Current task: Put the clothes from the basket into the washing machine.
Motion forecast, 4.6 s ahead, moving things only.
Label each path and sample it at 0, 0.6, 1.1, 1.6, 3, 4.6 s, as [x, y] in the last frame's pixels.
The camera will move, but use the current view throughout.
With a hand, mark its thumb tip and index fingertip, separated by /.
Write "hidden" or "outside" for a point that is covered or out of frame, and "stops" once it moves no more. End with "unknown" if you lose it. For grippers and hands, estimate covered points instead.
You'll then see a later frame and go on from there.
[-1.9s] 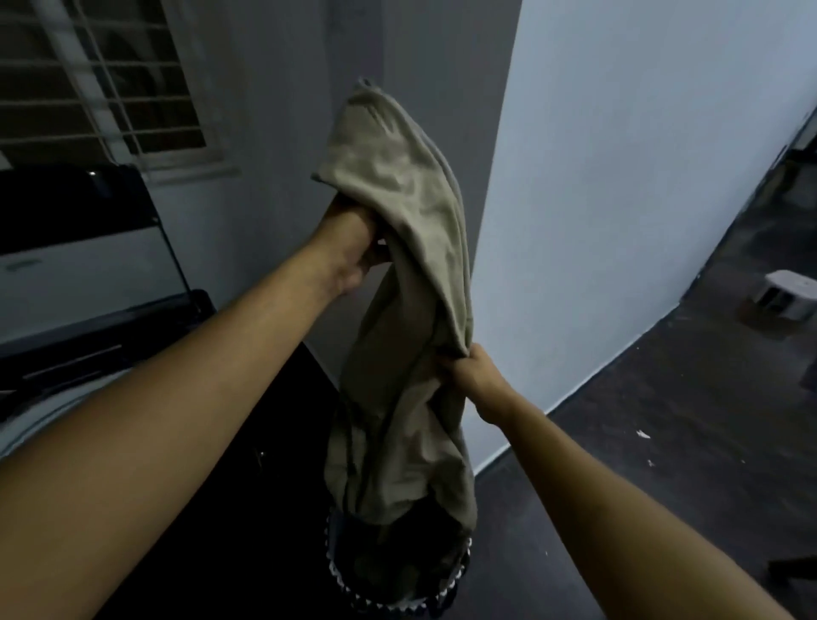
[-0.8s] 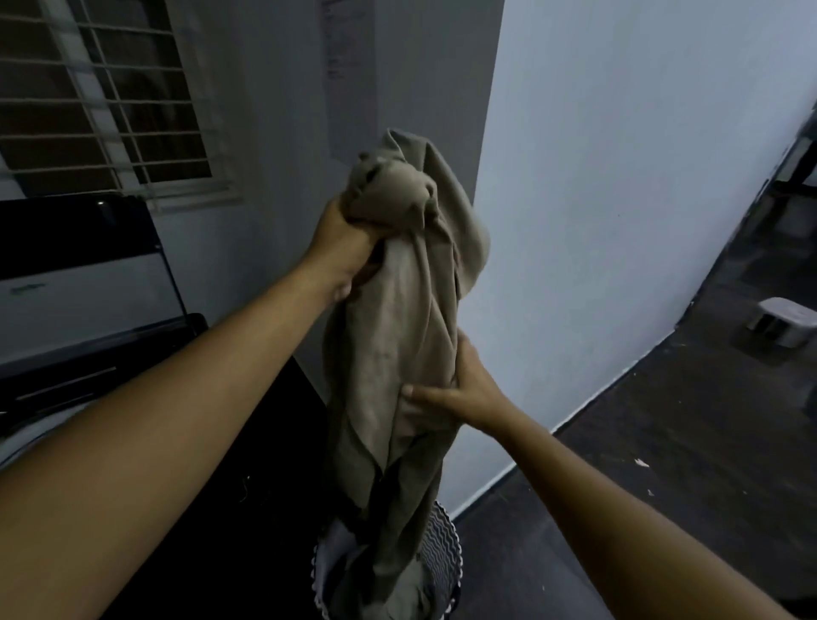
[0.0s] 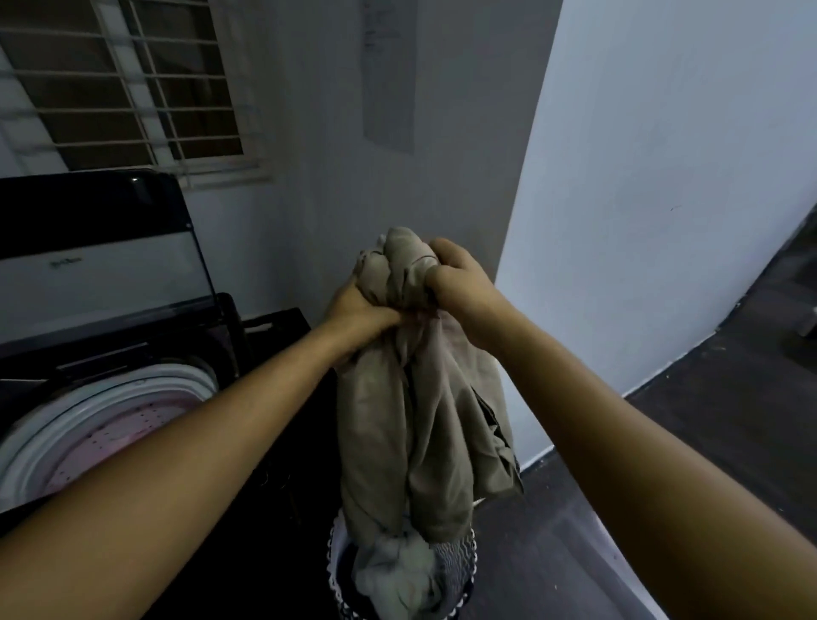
khaki trousers: [415, 390] [414, 254] [323, 272] outside [90, 458] [122, 463]
left hand: [427, 316]/[405, 281] [402, 196]/[394, 176] [280, 222]/[260, 208] outside [115, 457]/[100, 462] [87, 505]/[83, 512]
right hand: [422, 274]/[408, 258] [422, 388]/[439, 350] [417, 259]/[401, 260] [182, 235]/[174, 248] [100, 425]/[130, 390] [162, 468]/[174, 470]

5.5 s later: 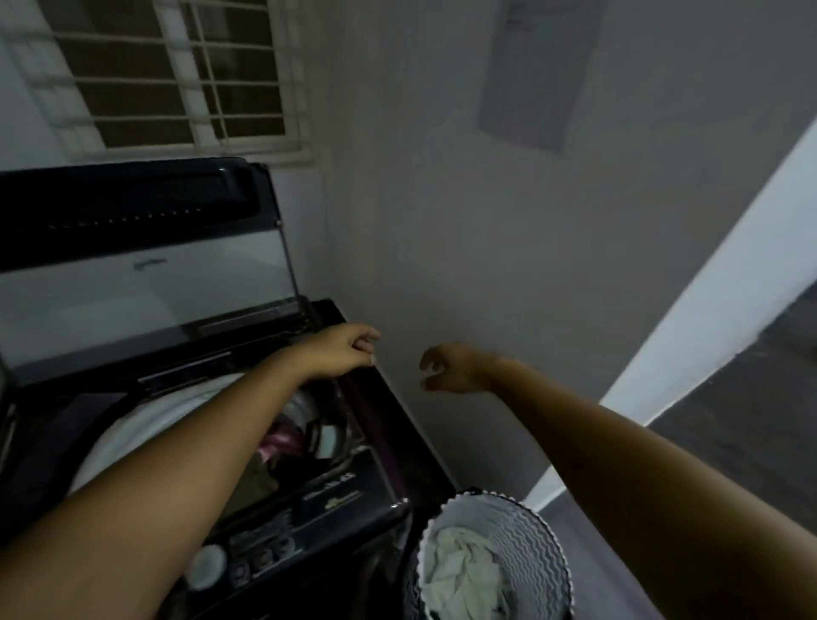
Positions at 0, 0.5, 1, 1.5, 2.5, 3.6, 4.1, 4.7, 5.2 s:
white towel: [463, 575] [463, 575] [463, 575] [469, 568] [471, 572] [613, 496] [682, 433] [623, 373] [617, 416]
left hand: [370, 365]/[376, 343] [518, 461]/[518, 443] [489, 551]/[490, 536] [462, 543]/[459, 548] [471, 576]/[467, 580] [634, 466]/[592, 422] [698, 353]/[695, 306] [550, 296]/[559, 298] [517, 312]/[549, 330]
right hand: [422, 384]/[426, 365] [573, 477]/[562, 460] [535, 567]/[528, 552] [478, 573]/[484, 553] [478, 599]/[478, 605] [647, 397]/[639, 399] [661, 469]/[639, 372] [698, 359]/[675, 347] [694, 420]/[654, 385]

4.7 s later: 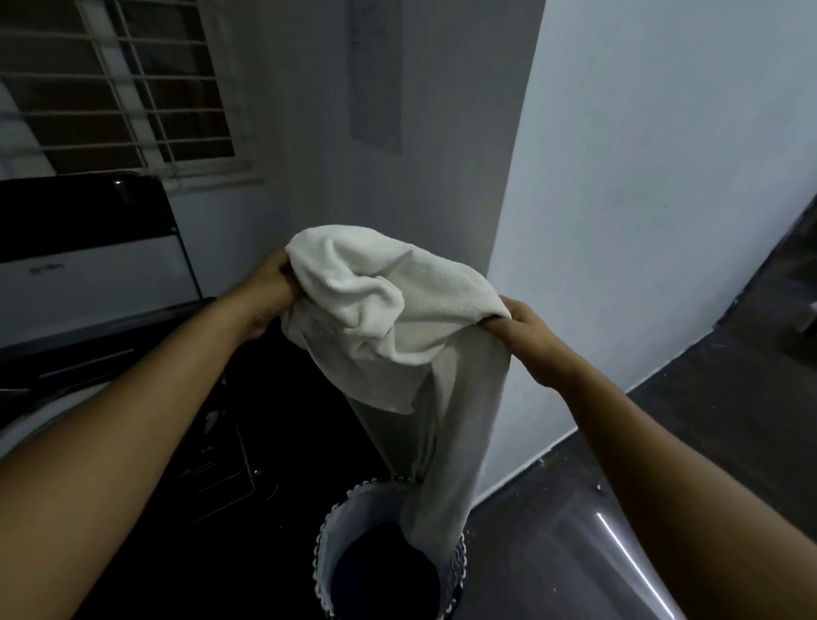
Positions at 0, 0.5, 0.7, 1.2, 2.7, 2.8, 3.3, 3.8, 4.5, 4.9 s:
white towel: [402, 332] [396, 370] [393, 369] [385, 381] [419, 406] [423, 398] [408, 378] [406, 393] [283, 252] [96, 237]
left hand: [330, 268]/[340, 269] [309, 284]/[325, 296] [329, 243]/[342, 246] [364, 299]/[387, 269] [432, 379]/[402, 309] [428, 356]/[406, 313] [395, 345]/[366, 290] [412, 361]/[394, 322] [203, 153]/[206, 141] outside
right hand: [478, 320]/[463, 311] [461, 370]/[451, 346] [456, 408]/[445, 391] [448, 371]/[444, 370] [412, 317]/[413, 309] [414, 320]/[415, 300] [473, 312]/[455, 297] [434, 309]/[414, 294] [348, 342]/[353, 326] [205, 181]/[199, 183]

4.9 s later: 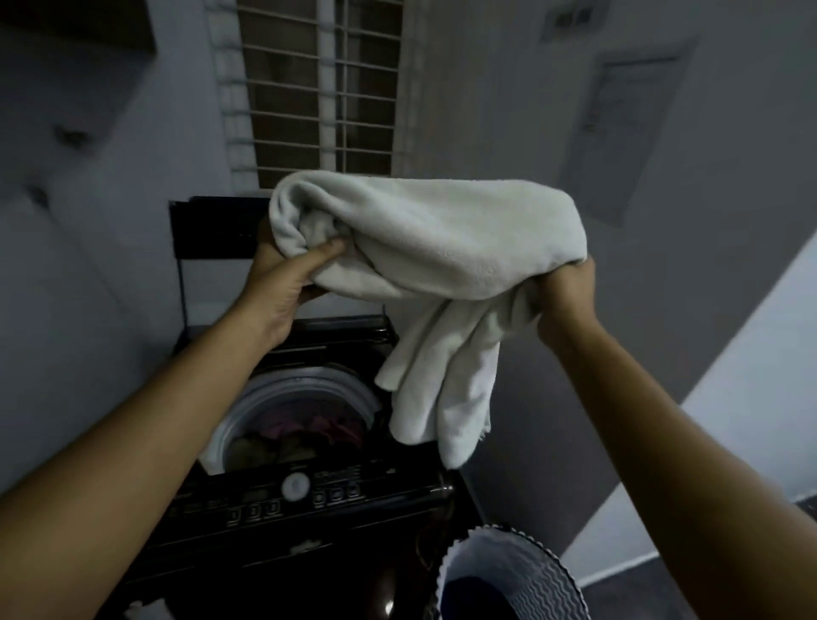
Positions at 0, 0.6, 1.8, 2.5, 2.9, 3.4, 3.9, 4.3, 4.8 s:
white towel: [434, 268] [293, 330] [312, 445] [309, 440] [299, 428] stops
blue satin garment: [475, 598] [475, 598] [475, 598] [475, 598] [475, 598] [475, 598] [475, 598] [475, 598] outside
left hand: [343, 241]/[320, 210] [218, 316]/[221, 321] [286, 461]/[266, 435] [285, 438]/[277, 423] [308, 390]/[314, 375] [458, 415]/[465, 400] [550, 521]/[549, 511] [497, 575]/[495, 567] [464, 608]/[448, 600]
right hand: [543, 242]/[526, 241] [332, 281]/[328, 287] [324, 467]/[327, 431] [326, 442]/[327, 427] [362, 408]/[372, 396] [519, 441]/[532, 425] [594, 565]/[593, 554] [531, 609]/[532, 598] outside

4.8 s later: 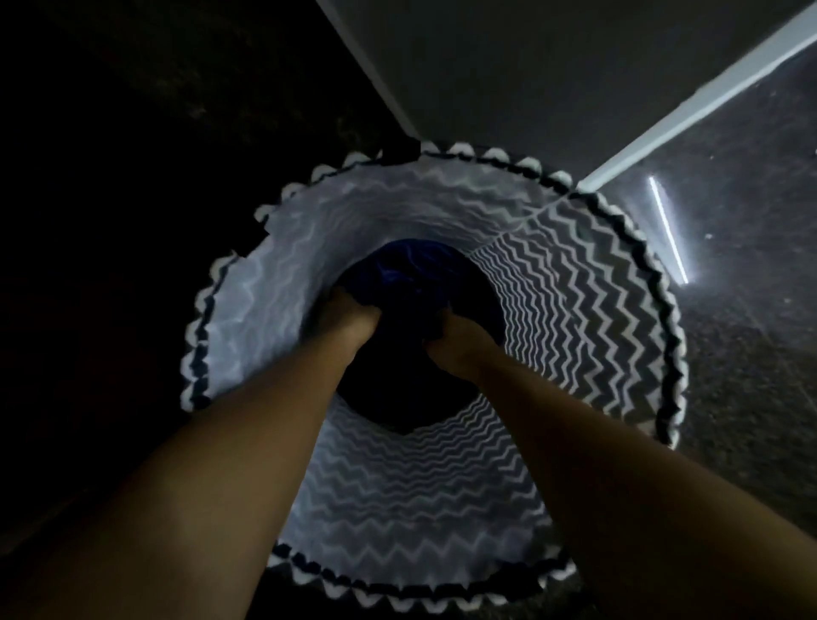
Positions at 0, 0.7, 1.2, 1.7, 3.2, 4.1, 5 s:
blue satin garment: [408, 320] [416, 323] [412, 364] hidden hidden hidden hidden
left hand: [380, 310]/[359, 295] [433, 340]/[427, 340] [393, 420]/[381, 369] unknown
right hand: [425, 341]/[433, 322] [415, 294]/[426, 309] [491, 326]/[495, 370] unknown

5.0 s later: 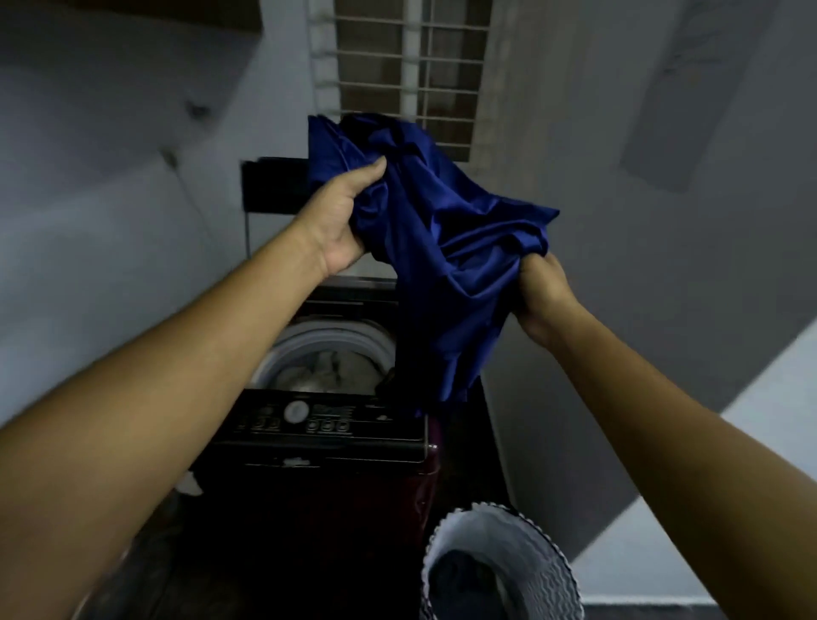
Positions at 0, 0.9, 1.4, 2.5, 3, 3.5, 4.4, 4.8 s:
blue satin garment: [434, 249] [311, 325] [312, 365] [328, 389] [340, 385] [340, 385] [340, 385] hidden
left hand: [388, 168]/[403, 168] [286, 304]/[287, 317] [288, 344]/[288, 340] [306, 405]/[303, 380] [313, 335]/[323, 321] [417, 336]/[428, 322] [517, 532]/[519, 522] [463, 564]/[469, 557]
right hand: [506, 252]/[491, 242] [351, 313]/[351, 311] [342, 333]/[349, 325] [352, 402]/[361, 400] [348, 346]/[368, 332] [454, 362]/[483, 347] [558, 568]/[563, 548] [497, 601]/[506, 593]

